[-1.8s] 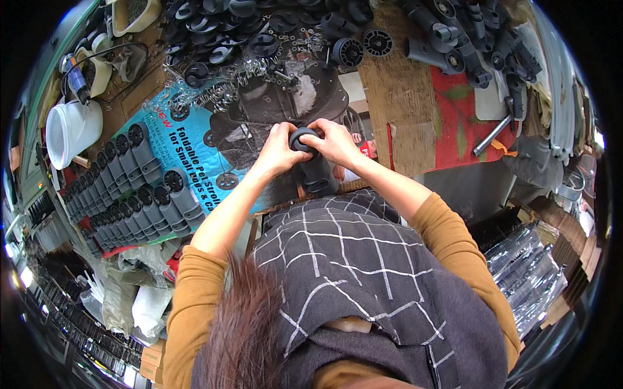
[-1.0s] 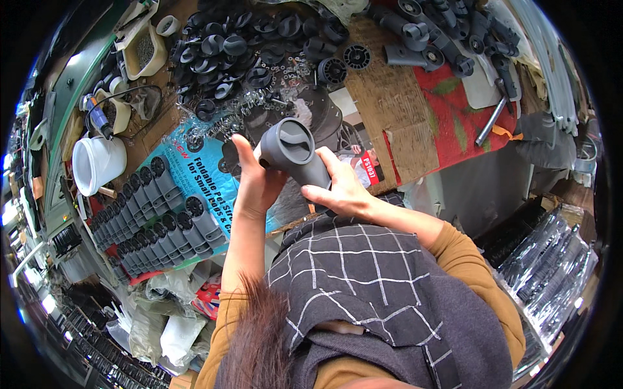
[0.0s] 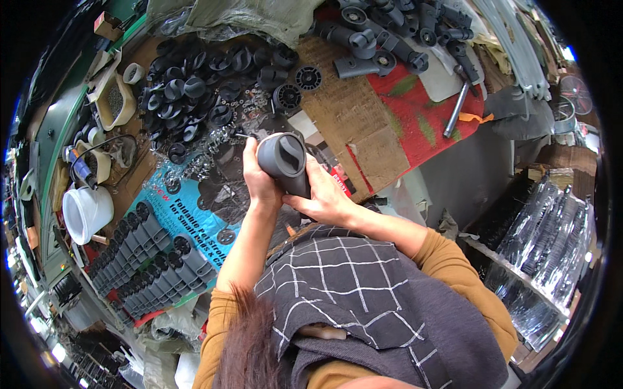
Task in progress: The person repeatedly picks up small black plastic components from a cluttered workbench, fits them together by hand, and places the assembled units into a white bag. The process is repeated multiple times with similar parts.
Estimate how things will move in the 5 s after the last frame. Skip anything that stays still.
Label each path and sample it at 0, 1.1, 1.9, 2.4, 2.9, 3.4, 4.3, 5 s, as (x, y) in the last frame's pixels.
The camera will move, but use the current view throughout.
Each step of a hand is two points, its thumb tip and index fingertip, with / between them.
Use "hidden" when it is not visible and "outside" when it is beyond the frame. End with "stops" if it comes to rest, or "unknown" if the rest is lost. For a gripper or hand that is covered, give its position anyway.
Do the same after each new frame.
gray plastic joint housing: (289, 170) (352, 144) stops
gray plastic joint housing: hidden (332, 72) (279, 192) (280, 206) (282, 195) (285, 195) (270, 179) (259, 193)
round black plastic knob: (288, 154) (350, 123) stops
round black plastic knob: hidden hidden (243, 117) (282, 193) (273, 171) (275, 172) (260, 164) (259, 172)
left hand: (246, 141)/(279, 135) (320, 162)/(291, 122) (262, 167)/(249, 160) (269, 179)/(269, 172) (269, 182)/(262, 191) (270, 180)/(263, 166) (259, 167)/(242, 160) (211, 170)/(239, 159)
right hand: (287, 198)/(297, 145) (350, 84)/(359, 69) (251, 117)/(244, 117) (276, 178)/(275, 178) (284, 172)/(293, 167) (282, 172)/(283, 159) (270, 197)/(280, 164) (259, 217)/(269, 185)

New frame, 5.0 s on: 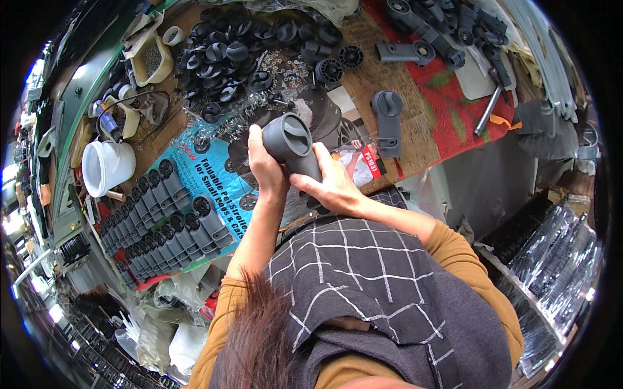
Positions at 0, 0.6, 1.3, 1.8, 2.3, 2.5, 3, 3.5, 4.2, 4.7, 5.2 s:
gray plastic joint housing: (388, 124) (388, 124) (385, 111) (403, 186) (394, 200) hidden hidden hidden hidden hidden hidden
gray plastic joint housing: (295, 153) (306, 153) (321, 159) (393, 164) (385, 200) hidden hidden hidden hidden hidden hidden
gray plastic joint housing: (404, 53) (404, 53) (404, 53) (404, 53) (404, 53) (404, 53) (403, 52) (319, 156) (320, 159) (320, 159) (325, 160)
round black plastic knob: (261, 81) (261, 81) (261, 81) (261, 81) (261, 81) (261, 81) (261, 81) (261, 81) (260, 88) (317, 149) (314, 142)
left hand: (248, 127)/(278, 120) (258, 123)/(289, 123) (333, 153)/(299, 119) (374, 153)/(363, 126) (343, 148)/(339, 135) (340, 145)/(335, 132) (326, 140)/(324, 135) (308, 139)/(301, 132) (268, 129)/(268, 124) (309, 153)/(301, 143) (310, 150)/(302, 139)
right hand: (292, 176)/(304, 149) (305, 180)/(317, 139) (379, 122)/(400, 110) (403, 194)/(392, 184) (402, 204)/(394, 209) (396, 205)/(393, 213) (395, 52)/(388, 37) (314, 83)/(309, 77) (267, 83)/(266, 86) (326, 145)/(333, 141) (320, 140)/(318, 128)

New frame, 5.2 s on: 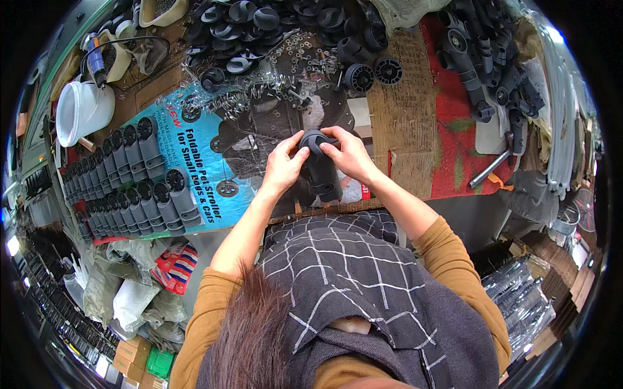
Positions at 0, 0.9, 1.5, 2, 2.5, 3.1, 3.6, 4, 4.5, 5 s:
gray plastic joint housing: (322, 170) (323, 183) (324, 180) (324, 155) (340, 172) (360, 147) (409, 152) stops
gray plastic joint housing: (477, 99) (477, 99) (477, 99) (477, 99) (477, 99) (477, 99) (477, 99) (473, 109) (313, 170) (304, 173)
round black plastic knob: (314, 143) (318, 160) (318, 156) (328, 132) (349, 139) (368, 126) (422, 132) stops
round black plastic knob: hidden hidden hidden hidden hidden hidden hidden hidden (348, 27) (326, 52)
left hand: (307, 150)/(301, 134) (310, 171)/(308, 146) (319, 169)/(304, 144) (277, 105)/(307, 109) (297, 109)/(326, 117) (331, 92)/(355, 108) (316, 119)/(317, 117) (382, 161)/(386, 120) (314, 147)/(301, 133) (311, 113)/(298, 99)
right hand: (322, 145)/(323, 130) (326, 164)/(327, 149) (319, 158)/(330, 141) (312, 188)/(320, 159) (342, 140)/(353, 139) (341, 163)/(379, 127) (469, 110)/(495, 117) (477, 131)/(497, 122) (337, 28)/(352, 18) (315, 67)/(339, 37)

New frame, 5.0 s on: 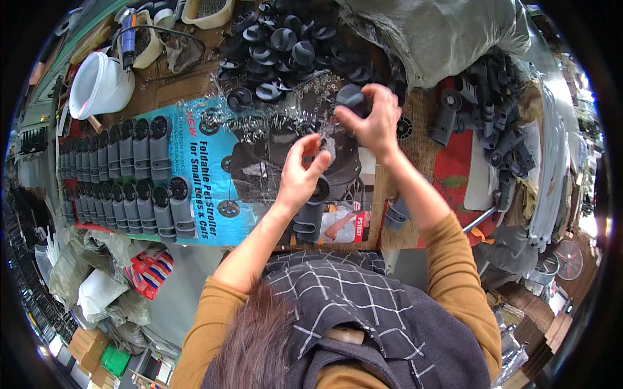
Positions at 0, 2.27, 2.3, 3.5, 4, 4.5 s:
gray plastic joint housing: (397, 212) (397, 212) (397, 212) (397, 212) (405, 187) (365, 258)
gray plastic joint housing: (310, 209) (323, 191) (325, 193) (320, 227) (335, 228) (375, 236)
round black plastic knob: (351, 100) (331, 164) (333, 166) (324, 204) hidden hidden
left hand: (328, 155)/(316, 138) (310, 159)/(317, 146) (309, 158)/(320, 148) (290, 162)/(321, 183) (343, 228)/(330, 176) (365, 243)/(372, 205)
right hand: (339, 112)/(366, 88) (312, 215)/(320, 189) (313, 218)/(322, 190) (304, 252)/(338, 214) (390, 187)/(420, 192) (362, 269)/(356, 249)

